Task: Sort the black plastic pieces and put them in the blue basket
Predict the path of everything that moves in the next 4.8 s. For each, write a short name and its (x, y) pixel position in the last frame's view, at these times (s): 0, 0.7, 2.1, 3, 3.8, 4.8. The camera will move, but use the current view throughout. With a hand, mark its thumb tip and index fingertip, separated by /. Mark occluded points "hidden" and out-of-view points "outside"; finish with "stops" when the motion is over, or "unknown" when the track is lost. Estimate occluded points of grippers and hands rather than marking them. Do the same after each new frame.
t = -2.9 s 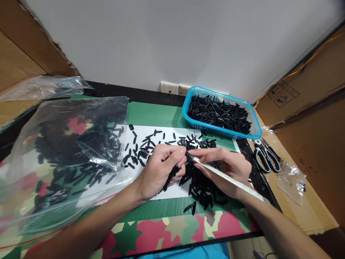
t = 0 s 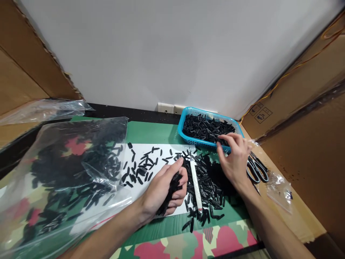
handful of black plastic pieces: (172, 189) (178, 196) (172, 193) (172, 191) (175, 195) (173, 192)
small black plastic piece: hidden hidden hidden hidden (188, 182) (190, 172)
left hand: (186, 157)/(180, 183) (191, 162)/(185, 193) (188, 169)/(179, 185) (187, 164)/(180, 183) (190, 165)/(184, 185) (188, 164)/(181, 184)
right hand: (218, 143)/(218, 139) (191, 179)/(189, 180) (192, 174)/(191, 173) (235, 137)/(233, 137) (193, 183)/(191, 183) (195, 173)/(193, 174)

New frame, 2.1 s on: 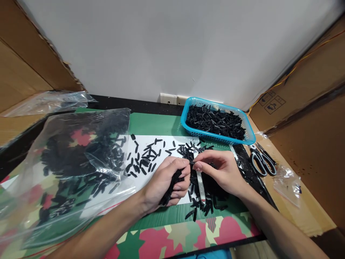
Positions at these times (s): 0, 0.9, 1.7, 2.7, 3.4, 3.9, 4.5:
small black plastic piece: hidden hidden (190, 173) (192, 164) stops
right hand: (194, 165)/(193, 165) (241, 128)/(239, 128) (194, 174)/(192, 175) (197, 164)/(195, 166) stops

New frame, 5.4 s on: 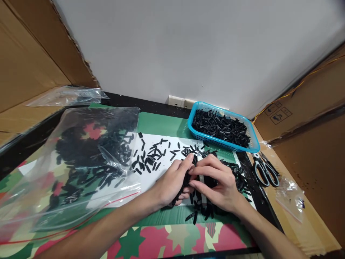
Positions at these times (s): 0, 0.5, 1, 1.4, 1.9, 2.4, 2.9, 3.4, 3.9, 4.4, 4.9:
handful of black plastic pieces: (183, 185) (181, 181) (179, 181) (180, 182) (178, 181) (179, 181) (177, 179) (180, 182) (184, 185) (180, 181) (179, 180)
left hand: (195, 153)/(192, 174) (196, 157)/(189, 173) (196, 157)/(188, 172) (196, 156)/(188, 173) (194, 156)/(187, 171) (195, 157)/(187, 171) (192, 161)/(185, 172) unknown
right hand: (192, 181)/(189, 176) (204, 165)/(200, 166) (202, 163)/(199, 162) (202, 164)/(200, 169) (202, 165)/(198, 165) (199, 167)/(197, 167) (233, 141)/(231, 135) (192, 175)/(192, 176) (195, 178)/(196, 180) (195, 176)/(192, 177) (197, 172)/(193, 172)

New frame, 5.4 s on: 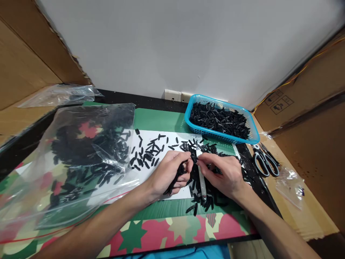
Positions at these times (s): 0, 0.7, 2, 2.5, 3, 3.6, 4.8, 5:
left hand: (192, 152)/(190, 169) (193, 154)/(190, 167) (192, 156)/(189, 167) (190, 159)/(194, 174) (193, 154)/(187, 176) (191, 154)/(188, 168) stops
right hand: (201, 161)/(198, 162) (197, 157)/(195, 164) (199, 158)/(196, 160) (225, 137)/(223, 134) (193, 169)/(189, 168) (198, 159)/(197, 162) (198, 156)/(199, 166) (198, 156)/(199, 166)

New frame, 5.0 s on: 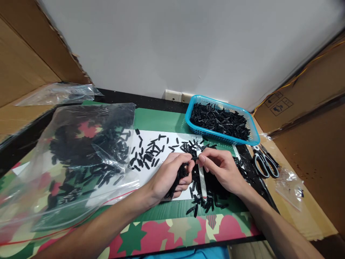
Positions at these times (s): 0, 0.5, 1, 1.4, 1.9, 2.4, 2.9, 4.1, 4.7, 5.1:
left hand: (193, 156)/(191, 170) (194, 157)/(190, 170) (194, 157)/(190, 169) (191, 153)/(189, 168) (192, 148)/(192, 167) (192, 153)/(190, 168) (193, 153)/(188, 167) (192, 155)/(188, 168) (194, 150)/(188, 166) (195, 152)/(189, 169)
right hand: (199, 156)/(199, 167) (197, 159)/(199, 169) (197, 160)/(198, 163) (226, 144)/(224, 143) (198, 161)/(195, 159) (196, 164)/(193, 166) (198, 157)/(197, 163) (199, 157)/(196, 163) (204, 156)/(194, 158) (199, 162)/(194, 159)

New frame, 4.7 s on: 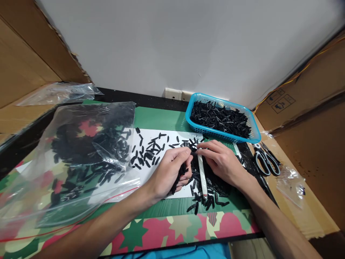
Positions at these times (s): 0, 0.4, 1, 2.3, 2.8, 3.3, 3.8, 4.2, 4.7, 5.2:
left hand: (195, 148)/(189, 164) (195, 150)/(189, 167) (192, 148)/(189, 168) (198, 156)/(194, 169) (198, 155)/(193, 168) (195, 152)/(193, 165) stops
right hand: (204, 154)/(194, 156) (200, 160)/(194, 157) (199, 161)/(191, 160) (198, 153)/(201, 157) (200, 154)/(197, 155) (206, 152)/(205, 156) (213, 146)/(210, 145) (191, 174)/(190, 176) (192, 173)/(191, 176) (200, 160)/(200, 164)

